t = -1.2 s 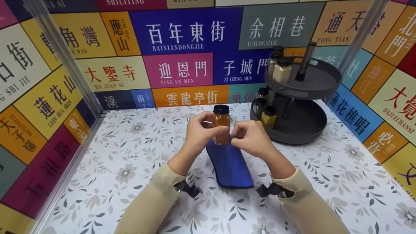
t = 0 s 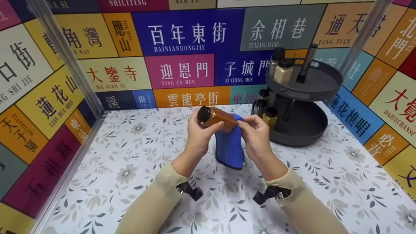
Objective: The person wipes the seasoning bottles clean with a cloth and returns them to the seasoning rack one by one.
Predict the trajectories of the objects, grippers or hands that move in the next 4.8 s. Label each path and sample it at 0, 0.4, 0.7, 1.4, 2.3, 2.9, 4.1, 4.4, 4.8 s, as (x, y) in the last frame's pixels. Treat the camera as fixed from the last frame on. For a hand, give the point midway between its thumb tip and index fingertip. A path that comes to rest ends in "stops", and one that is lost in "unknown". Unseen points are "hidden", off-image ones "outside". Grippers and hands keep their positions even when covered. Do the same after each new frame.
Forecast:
blue cleaning cloth: (229, 146) (229, 150) (234, 146) (231, 150) (230, 151) (229, 152) (226, 153) (239, 144) (230, 153)

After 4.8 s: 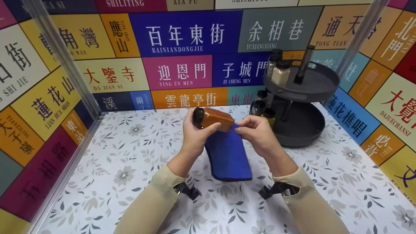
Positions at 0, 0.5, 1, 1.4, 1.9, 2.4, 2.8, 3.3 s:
brown spice bottle with black cap: (214, 119) (214, 120) (216, 121) (205, 117) (219, 128) (227, 134) (247, 116) (267, 114)
blue cleaning cloth: (228, 155) (225, 153) (235, 147) (229, 161) (239, 167) stops
left hand: (218, 114) (218, 115) (219, 115) (210, 112) (225, 124) (232, 130) (252, 114) (271, 111)
right hand: (242, 125) (238, 126) (241, 120) (239, 131) (273, 137) (286, 135) (281, 134) (279, 133)

